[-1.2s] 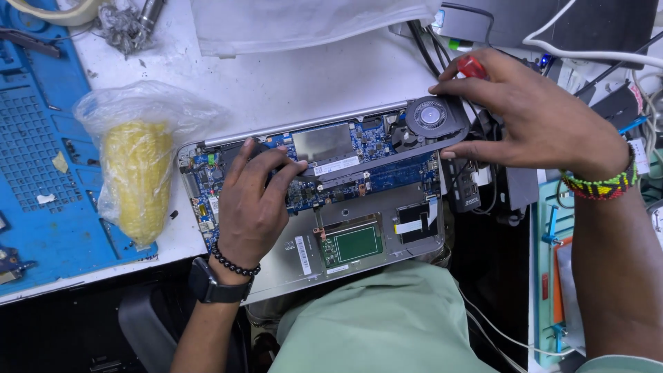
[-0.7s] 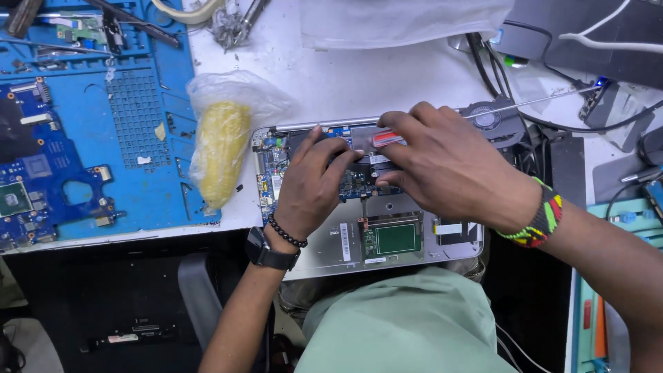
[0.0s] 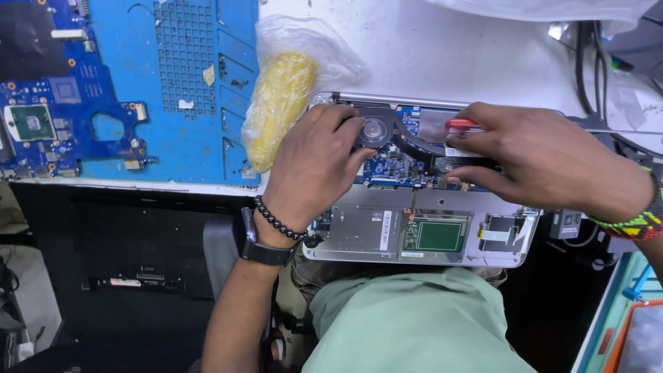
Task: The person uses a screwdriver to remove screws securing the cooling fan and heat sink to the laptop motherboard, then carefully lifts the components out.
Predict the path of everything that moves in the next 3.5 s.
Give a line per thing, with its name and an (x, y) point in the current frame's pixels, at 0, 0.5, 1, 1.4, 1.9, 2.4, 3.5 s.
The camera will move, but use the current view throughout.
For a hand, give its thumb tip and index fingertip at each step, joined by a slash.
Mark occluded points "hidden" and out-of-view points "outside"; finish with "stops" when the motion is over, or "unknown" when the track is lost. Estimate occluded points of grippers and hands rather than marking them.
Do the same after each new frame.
red-handled screwdriver: (463, 125) (467, 128) (480, 120) (481, 126) (491, 120) (502, 102) hidden
black cooling fan and heat sink assembly: (437, 151) (437, 152) (445, 145) (444, 147) (449, 138) (454, 121) (412, 95)
left hand: (372, 154)/(361, 128) (350, 144)/(335, 150) (326, 141)/(337, 126) (329, 138)/(336, 141) (339, 142)/(340, 140) (348, 133)/(338, 142) (342, 133)/(340, 141)
right hand: (452, 181)/(456, 152) (454, 185)/(457, 146) (458, 176)/(468, 130) (456, 181)/(465, 135) (466, 161)/(476, 126) (474, 136)/(484, 116) (458, 97)/(443, 92)

